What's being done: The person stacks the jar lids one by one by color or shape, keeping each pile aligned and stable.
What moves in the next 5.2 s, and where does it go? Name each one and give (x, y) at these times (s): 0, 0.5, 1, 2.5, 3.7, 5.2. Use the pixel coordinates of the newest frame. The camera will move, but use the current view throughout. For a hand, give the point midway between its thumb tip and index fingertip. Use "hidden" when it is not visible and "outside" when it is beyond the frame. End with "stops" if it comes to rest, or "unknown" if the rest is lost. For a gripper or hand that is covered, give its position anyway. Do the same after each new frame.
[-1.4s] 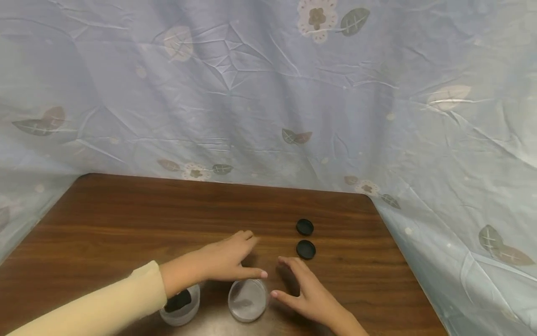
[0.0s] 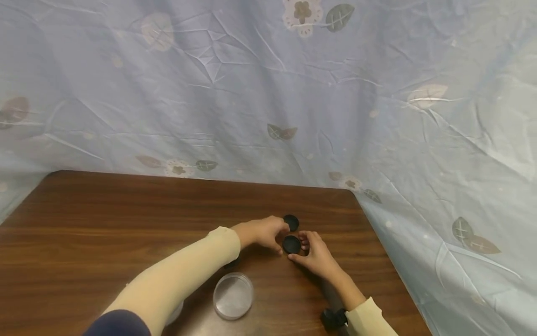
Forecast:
small black jar lid: (291, 245) (290, 244) (289, 244) (298, 270) (298, 284) (296, 285)
left hand: (284, 242) (286, 245) (288, 244) (293, 271) (294, 286) (283, 220)
right hand: (293, 243) (291, 245) (289, 245) (296, 272) (296, 286) (304, 235)

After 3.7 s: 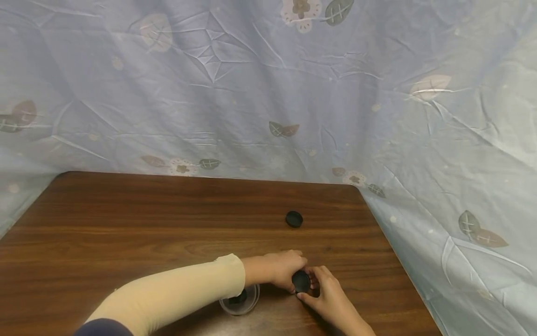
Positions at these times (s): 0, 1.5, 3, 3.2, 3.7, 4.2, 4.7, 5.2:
small black jar lid: (294, 218) (294, 218) (293, 218) (293, 218) (296, 221) (300, 235) (302, 258) (302, 273)
left hand: (296, 282) (285, 217) (289, 218) (289, 219) (292, 221) (296, 235) (299, 257) (299, 274)
right hand: (299, 283) (307, 232) (294, 220) (293, 221) (297, 223) (300, 238) (302, 261) (302, 277)

